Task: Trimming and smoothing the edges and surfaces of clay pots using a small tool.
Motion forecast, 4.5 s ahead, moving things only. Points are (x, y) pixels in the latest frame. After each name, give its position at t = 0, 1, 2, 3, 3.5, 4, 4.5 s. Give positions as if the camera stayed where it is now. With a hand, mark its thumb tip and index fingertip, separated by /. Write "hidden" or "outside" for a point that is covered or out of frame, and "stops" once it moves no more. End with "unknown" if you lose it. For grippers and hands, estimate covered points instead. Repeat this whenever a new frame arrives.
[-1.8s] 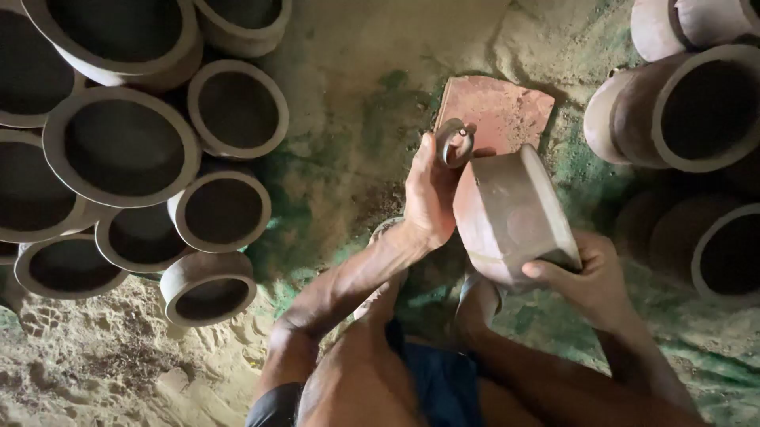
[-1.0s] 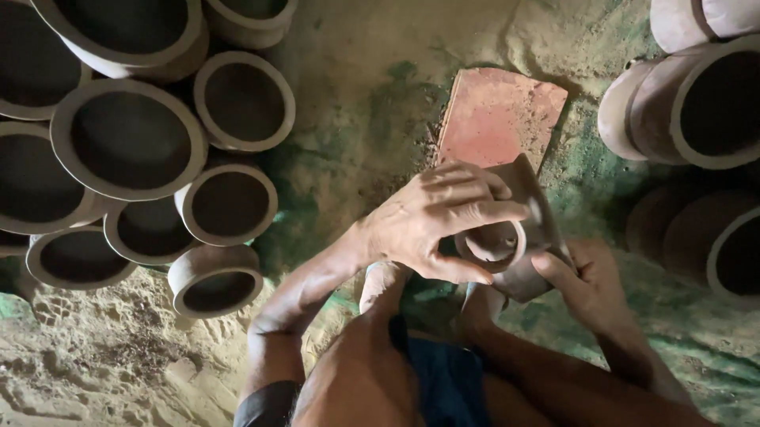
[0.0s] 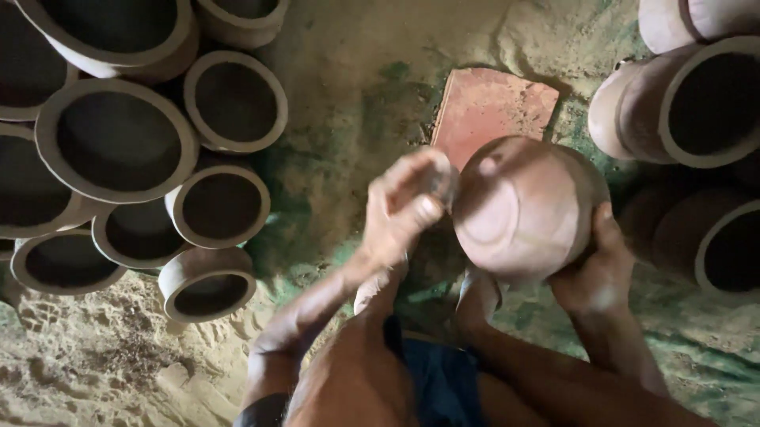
small metal ring scraper: (441, 184) (512, 235) (513, 132) (509, 239) (509, 138) (492, 137) (449, 194)
smooth clay pot: (528, 208) (562, 194) (522, 217) (568, 197) (541, 214) (550, 210) (558, 197)
left hand: (437, 207)/(447, 165) (525, 281)/(515, 198) (496, 142)/(515, 108) (517, 285)/(506, 201) (512, 161)/(509, 116) (470, 125)/(498, 121) (466, 223)/(454, 168)
right hand: (611, 202)/(567, 178) (647, 210)/(591, 164) (586, 206)/(556, 189) (648, 222)/(592, 178) (591, 258)/(594, 198) (601, 254)/(591, 234) (652, 207)/(606, 168)

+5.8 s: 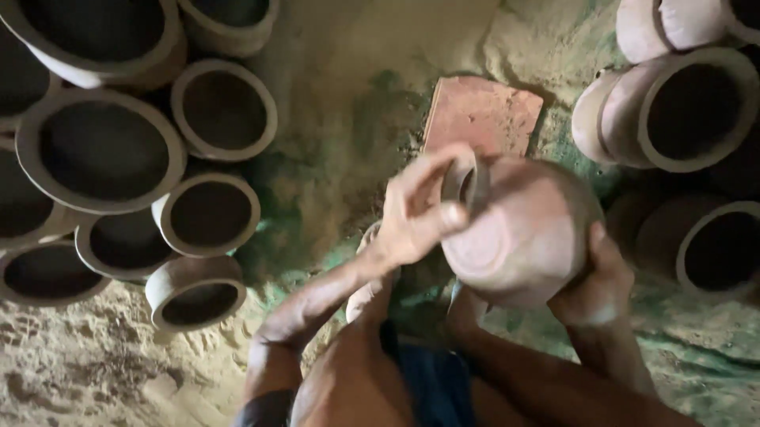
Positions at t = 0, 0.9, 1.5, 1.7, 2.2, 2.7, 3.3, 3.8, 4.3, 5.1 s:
small metal ring scraper: (464, 184) (497, 233) (471, 147) (466, 147) (460, 240) (491, 253) (486, 148) (467, 155) (427, 195) (477, 196)
smooth clay pot: (522, 229) (562, 202) (545, 220) (534, 220) (538, 203) (552, 204) (538, 215) (538, 223) (553, 230) (542, 237)
left hand: (463, 218)/(466, 154) (507, 276)/(497, 194) (458, 151)/(471, 137) (446, 144)/(477, 134) (468, 273)/(458, 202) (497, 292)/(490, 218) (480, 167)/(482, 129) (442, 155)/(467, 135) (441, 219)/(423, 167) (478, 247)/(486, 168)
right hand: (601, 225)/(563, 202) (556, 249)/(573, 274) (604, 250)/(575, 205) (607, 244)/(565, 202) (612, 215)/(572, 180) (608, 238)/(595, 202) (593, 265)/(585, 220) (618, 234)/(578, 195) (628, 222)/(568, 185) (615, 227)/(536, 200)

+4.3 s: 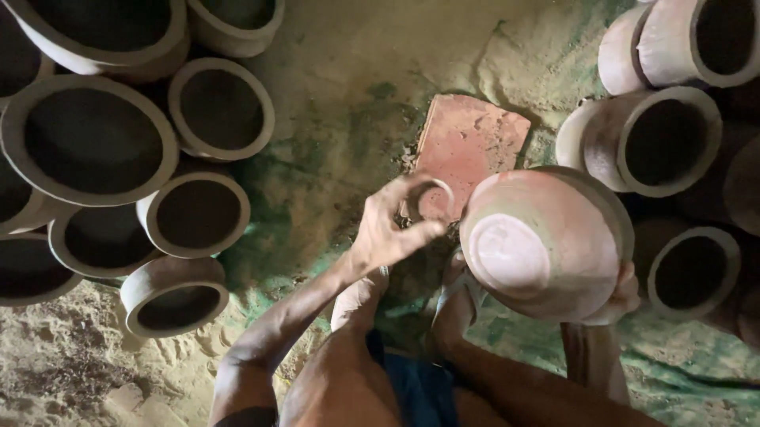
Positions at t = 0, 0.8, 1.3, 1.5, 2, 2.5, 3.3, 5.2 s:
small metal ring scraper: (431, 203) (488, 207) (483, 209) (421, 183) (505, 244) (399, 173) (388, 205) (484, 151)
smooth clay pot: (546, 244) (542, 254) (532, 249) (527, 244) (525, 238) (518, 209) outside outside
left hand: (444, 227)/(428, 176) (485, 255)/(498, 180) (480, 252)/(494, 192) (440, 223)/(437, 167) (499, 280)/(521, 218) (401, 186)/(397, 153) (396, 212)/(396, 186) (490, 168)/(488, 136)
right hand: (617, 241)/(561, 204) (607, 245)/(533, 216) (605, 260)/(535, 237) (605, 256)/(565, 229) (594, 242)/(550, 217) (591, 208)/(559, 184) outside unknown

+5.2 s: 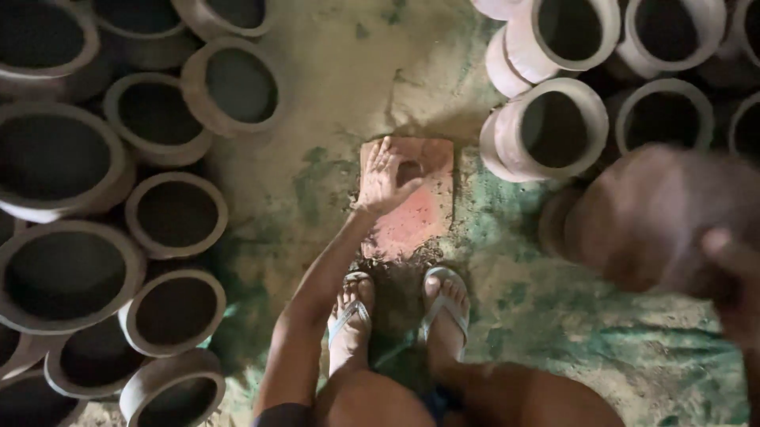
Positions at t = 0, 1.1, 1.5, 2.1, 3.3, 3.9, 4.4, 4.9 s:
small metal ring scraper: (408, 176) (336, 255) (345, 241) (344, 235) (382, 186) (347, 255) (369, 230) (422, 184)
clay pot with rough seam: hidden (412, 219) (399, 205) (405, 204) (412, 218) (414, 216) (411, 214) (416, 229)
left hand: (420, 188)/(406, 163) (333, 257)/(337, 245) (343, 248)/(353, 235) (344, 238)/(343, 225) (394, 193)/(395, 178) (358, 259)/(349, 241) (371, 233)/(367, 220) (433, 191)/(429, 183)

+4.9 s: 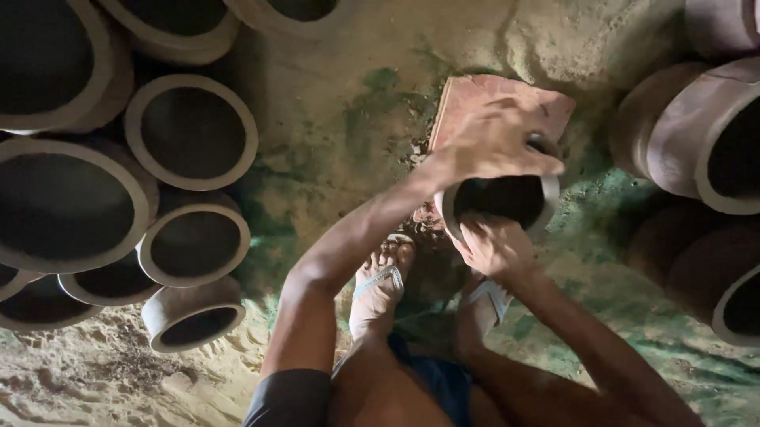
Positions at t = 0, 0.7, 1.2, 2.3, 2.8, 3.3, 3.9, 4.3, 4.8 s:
small metal ring scraper: (540, 148) (405, 212) (435, 180) (435, 170) (450, 165) (443, 172) (435, 181) (401, 222) (463, 169)
left hand: (557, 170)/(547, 146) (402, 209)/(408, 188) (440, 187)/(432, 156) (451, 184)/(437, 143) (457, 175)/(451, 146) (559, 219)/(550, 189) (456, 201)/(449, 166) (415, 238)/(402, 203) (472, 171)/(462, 139)
right hand: (461, 242)/(456, 228) (445, 242)/(458, 216) (449, 228)/(462, 232) (461, 257)/(467, 218) (442, 226)/(460, 233) (446, 238)/(457, 231) (445, 240)/(461, 238) (490, 260)/(483, 231) (450, 233)/(462, 226)

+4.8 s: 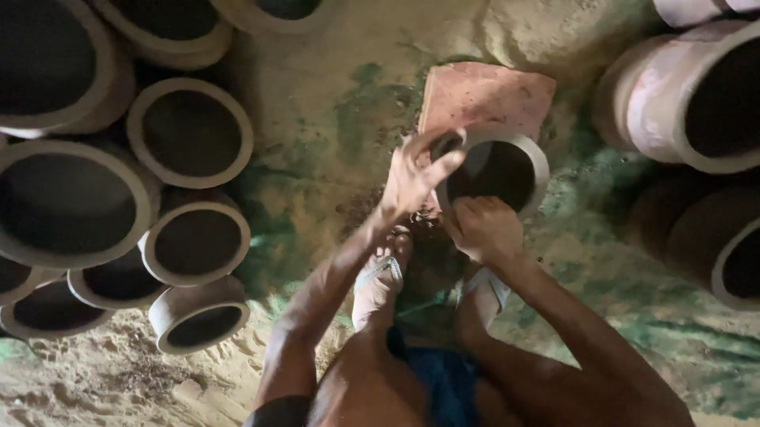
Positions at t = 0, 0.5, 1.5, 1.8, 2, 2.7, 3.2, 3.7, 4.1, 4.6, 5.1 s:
small metal ring scraper: (446, 149) (429, 153) (394, 161) (394, 161) (394, 161) (400, 151) (417, 143) (432, 137) (412, 140) (425, 217) (511, 267)
clay pot with rough seam: (490, 177) (486, 177) (516, 184) (518, 199) (513, 191) (550, 190) (532, 193) (475, 213) (474, 209) (499, 212) (495, 207)
left hand: (457, 154)/(448, 126) (554, 219)/(565, 193) (433, 143)/(468, 139) (441, 145)/(467, 141) (438, 143)/(453, 146) (401, 169)/(391, 126) (396, 137)/(423, 135) (418, 134)/(457, 133) (410, 141)/(429, 127) (457, 250)/(415, 163) (536, 288)/(512, 218)
right hand: (443, 220)/(454, 213) (453, 223)/(458, 202) (609, 176)/(567, 160) (607, 186)/(575, 169) (612, 209)/(581, 186) (499, 247)/(521, 238) (508, 269)/(516, 251) (493, 276)/(486, 265) (532, 237)/(498, 226) (556, 204)/(524, 225) (553, 210)/(516, 222)

